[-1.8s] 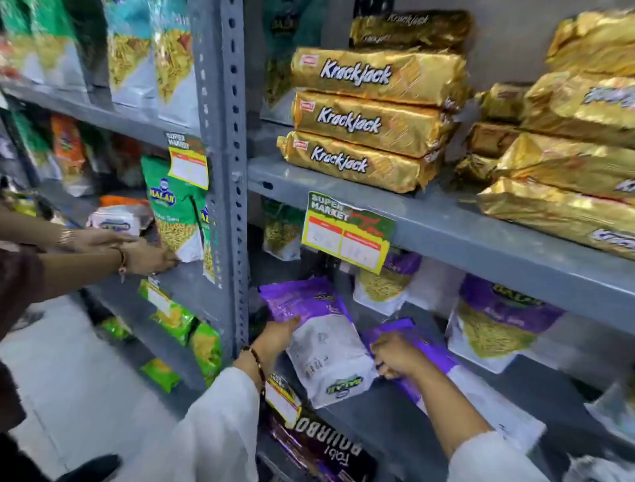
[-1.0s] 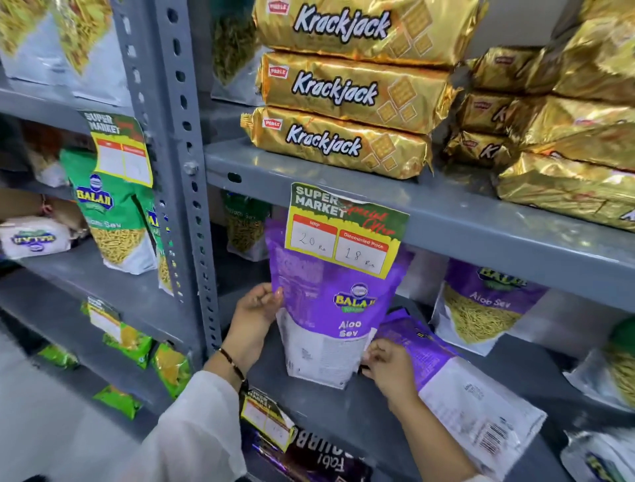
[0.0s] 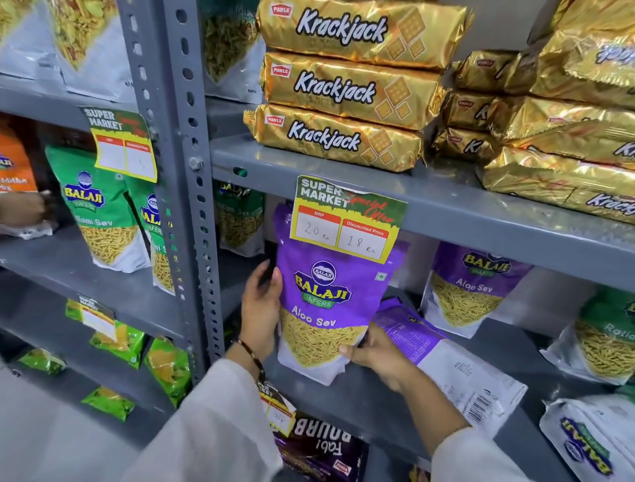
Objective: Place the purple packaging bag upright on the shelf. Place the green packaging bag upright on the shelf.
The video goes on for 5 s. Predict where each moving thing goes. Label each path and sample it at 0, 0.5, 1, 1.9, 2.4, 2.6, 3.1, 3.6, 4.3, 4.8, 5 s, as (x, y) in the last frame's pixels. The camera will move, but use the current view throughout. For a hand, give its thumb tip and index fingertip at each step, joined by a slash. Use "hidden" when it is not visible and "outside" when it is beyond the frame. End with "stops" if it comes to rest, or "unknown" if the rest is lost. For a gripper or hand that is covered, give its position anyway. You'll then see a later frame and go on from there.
purple Balaji Aloo Sev bag: (327, 300) (296, 305) stops
purple Balaji Aloo Sev bag: (444, 366) (444, 366) (439, 363) (492, 351) (491, 354) (488, 348) stops
green Balaji Ratlami Sev bag: (593, 435) (593, 435) (593, 435) (593, 435) (593, 435) (593, 435) (593, 435) outside outside outside outside
left hand: (279, 272)/(279, 264) (276, 292)/(275, 298) (401, 348)/(400, 359) (449, 331)/(459, 333) (441, 319)/(438, 307) (439, 310)/(445, 307) (578, 367)/(574, 366) (596, 394)/(570, 401) outside (631, 458)/outside outside
right hand: (334, 353)/(335, 329) (395, 324)/(395, 313) (480, 366)/(487, 370) (501, 407)/(514, 394) (501, 414)/(506, 383) (508, 394)/(506, 376) outside outside outside outside outside

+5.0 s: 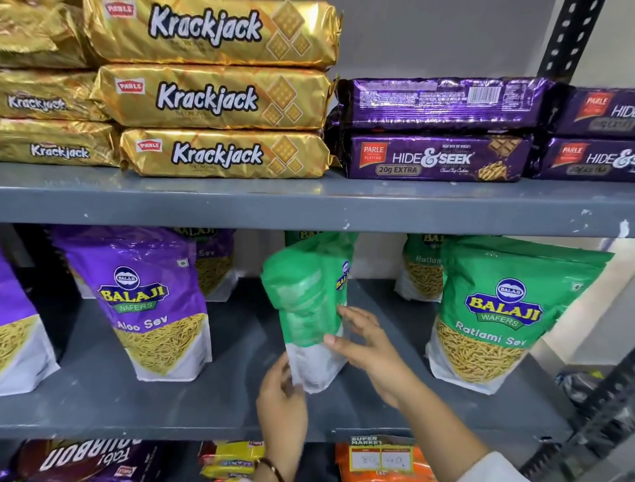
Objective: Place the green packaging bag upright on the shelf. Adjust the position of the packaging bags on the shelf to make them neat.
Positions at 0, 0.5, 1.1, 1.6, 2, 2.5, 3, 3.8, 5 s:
green Balaji Ratlami Sev bag: (314, 308) (328, 305) (324, 297) (324, 297) (324, 297) (324, 297) (324, 297) (324, 307) (338, 325)
green Balaji Ratlami Sev bag: (502, 312) (502, 312) (502, 312) (478, 312) (468, 305) (468, 305) (495, 317) stops
left hand: (295, 390)/(297, 351) (285, 360)/(271, 319) (345, 370)/(340, 329) (444, 376)/(438, 328) (437, 389)/(436, 334) (443, 392)/(439, 335) (358, 378)/(377, 363) (285, 385)/(291, 336) (114, 368)/(115, 342)
right hand: (323, 340)/(330, 310) (354, 321)/(347, 299) (428, 318)/(423, 303) (503, 385)/(511, 350) (514, 376)/(508, 336) (517, 384)/(511, 338) (443, 387)/(449, 366) (363, 365)/(353, 335) (257, 356)/(254, 335)

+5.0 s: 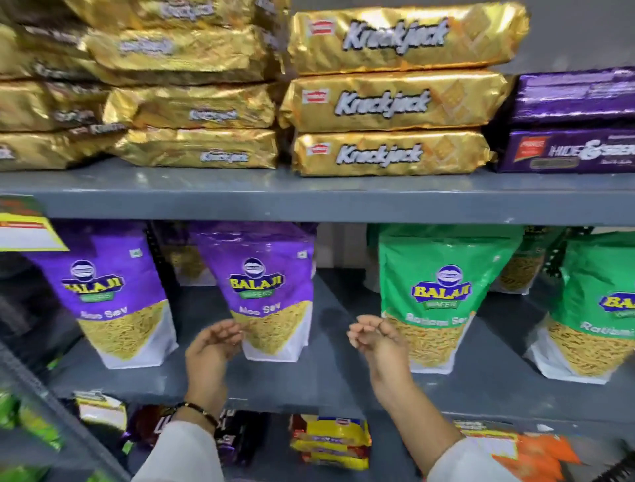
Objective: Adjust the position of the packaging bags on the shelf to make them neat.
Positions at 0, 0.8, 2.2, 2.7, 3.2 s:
purple Balaji Aloo Sev bag: (107, 298) (107, 298) (112, 295) (124, 289) (125, 292)
purple Balaji Aloo Sev bag: (263, 290) (261, 295) (283, 293) stops
left hand: (234, 347)/(236, 324) (224, 357)/(233, 309) (57, 325)/(83, 312) (71, 311)/(99, 305) (70, 314)/(97, 308)
right hand: (360, 341)/(358, 321) (305, 355)/(302, 320) (167, 349)/(173, 317) stops

